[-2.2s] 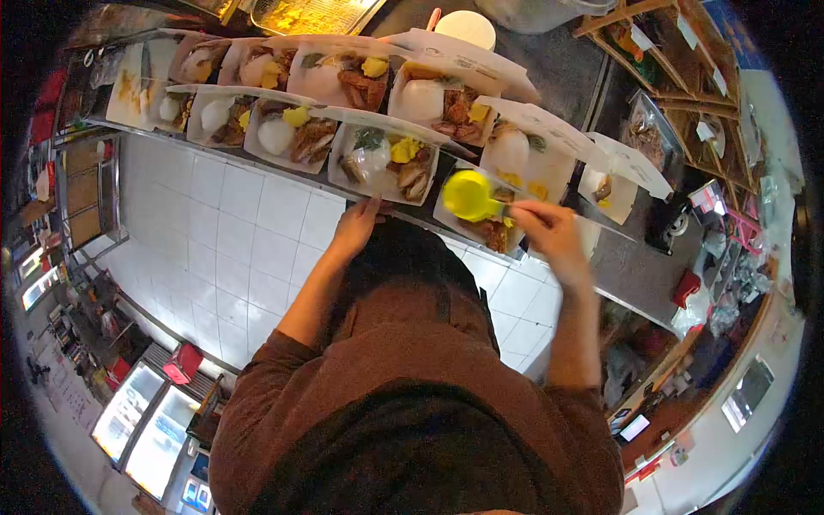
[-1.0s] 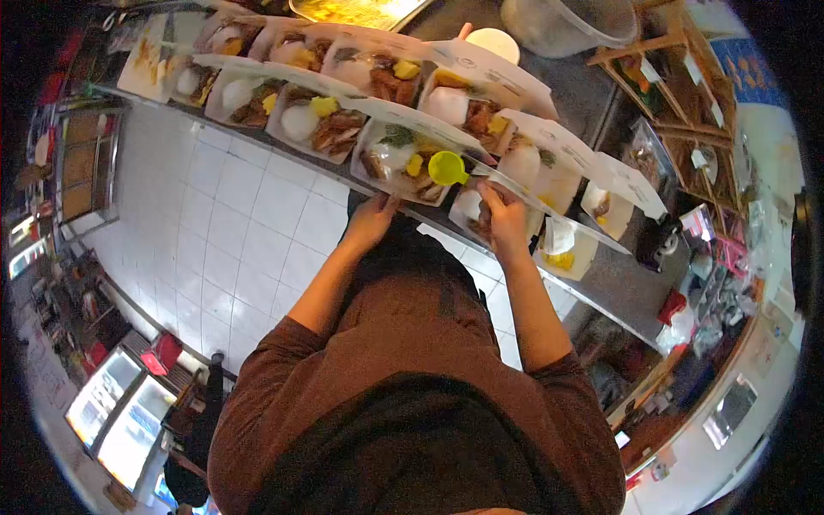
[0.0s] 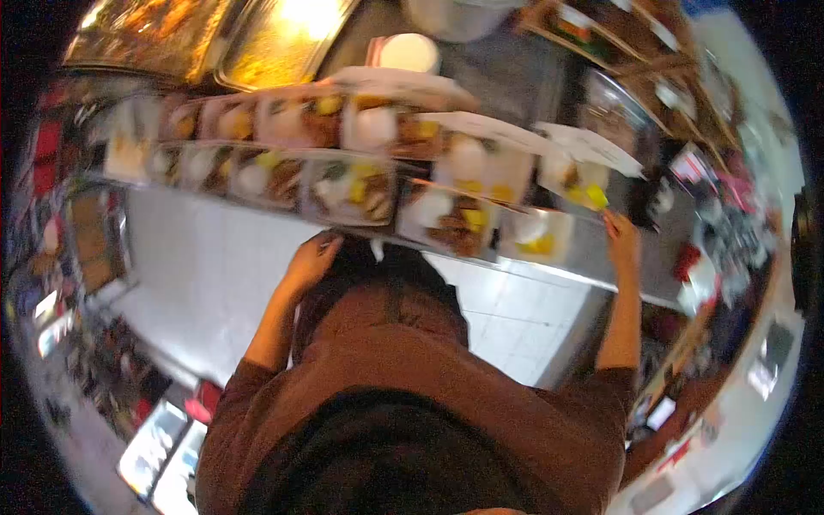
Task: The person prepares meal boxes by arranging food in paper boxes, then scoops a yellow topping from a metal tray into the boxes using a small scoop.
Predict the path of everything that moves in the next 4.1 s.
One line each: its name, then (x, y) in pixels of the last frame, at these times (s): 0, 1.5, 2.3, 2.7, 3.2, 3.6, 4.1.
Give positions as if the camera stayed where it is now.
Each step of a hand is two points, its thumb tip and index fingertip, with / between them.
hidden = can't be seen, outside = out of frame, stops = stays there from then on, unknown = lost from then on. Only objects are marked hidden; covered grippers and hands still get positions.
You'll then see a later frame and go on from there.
small yellow scoop: (596, 198) (202, 171) (210, 181) (205, 183) (229, 177) (174, 131) (212, 106)
paper meal box with orange lid: (206, 169) (206, 169) (206, 169) (206, 169) (206, 169) (166, 171) (193, 168)
left hand: (338, 241)/(335, 237) (207, 187)/(230, 195) (208, 187)/(230, 192) (194, 190)/(229, 193) (181, 187)/(220, 199) (138, 165)/(138, 155) (201, 164)/(200, 155)
right hand: (609, 221)/(608, 213) (214, 160)/(211, 161) (217, 166)/(220, 167) (207, 169)/(213, 168) (241, 160)/(247, 160) (182, 117)/(186, 123) (216, 107)/(225, 104)

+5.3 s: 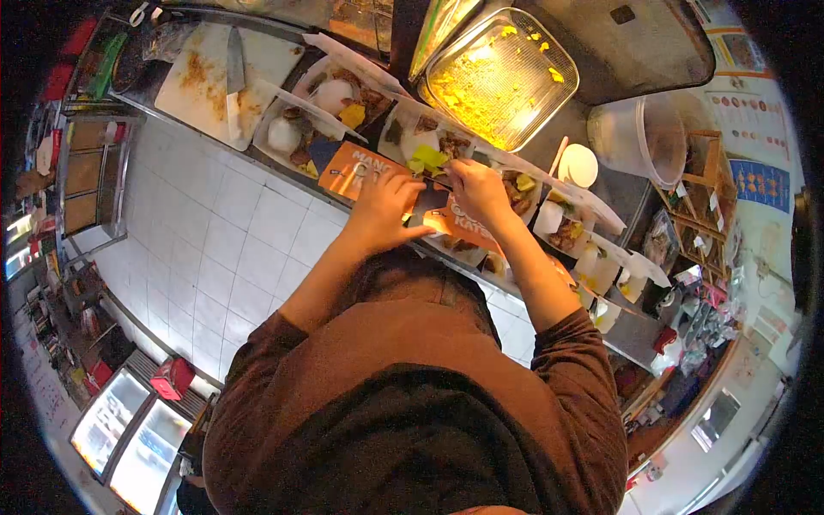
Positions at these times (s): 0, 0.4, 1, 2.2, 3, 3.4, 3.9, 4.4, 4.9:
small yellow scoop: (430, 160) (423, 155) (420, 159) (353, 101) (345, 113) (352, 114) (354, 113) (485, 93) (468, 87)
left hand: (428, 222)/(416, 191) (382, 167)/(400, 171) (384, 160)/(403, 162) (319, 133)/(327, 132) (312, 134)/(321, 130) (314, 138)/(326, 132) (313, 137)/(321, 126) (444, 68)/(445, 63) (437, 71)/(447, 78)
right hand: (454, 178)/(453, 172) (444, 180)/(445, 170) (447, 173)/(441, 170) (371, 119)/(377, 120) (369, 114)/(365, 115) (372, 123)/(373, 122) (381, 110)/(379, 121) (501, 87)/(495, 88) (473, 107)/(473, 107)

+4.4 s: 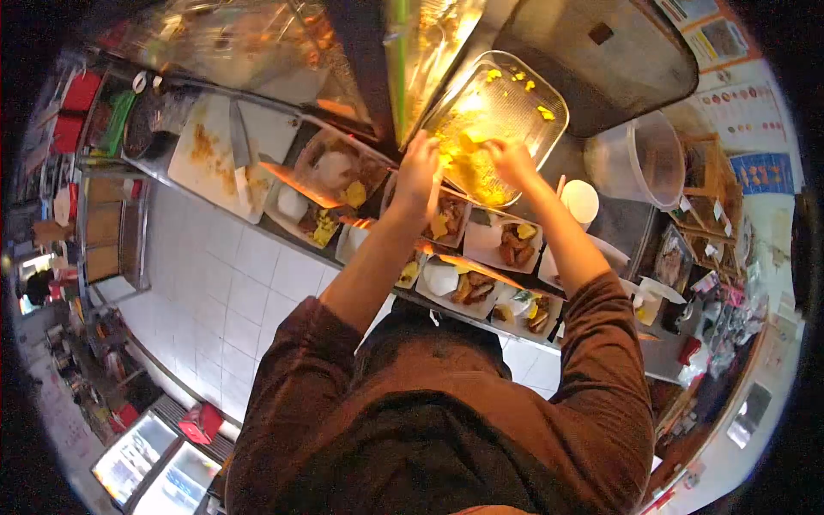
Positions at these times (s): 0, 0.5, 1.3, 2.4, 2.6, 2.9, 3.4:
small yellow scoop: (474, 153) (457, 149) (440, 142) (687, 327) (661, 313) (660, 316) (659, 284)
left hand: (426, 143)/(429, 133) (425, 138)/(436, 141) (417, 143)/(431, 150) (504, 213)/(507, 199) (572, 261)/(562, 240) (574, 310)/(566, 286) (551, 354)/(559, 341)
right hand: (488, 145)/(483, 145) (463, 169)/(464, 168) (462, 145)/(457, 154) (690, 344)/(685, 346) (667, 327)/(666, 327) (662, 336)/(660, 330) (672, 301)/(663, 298)

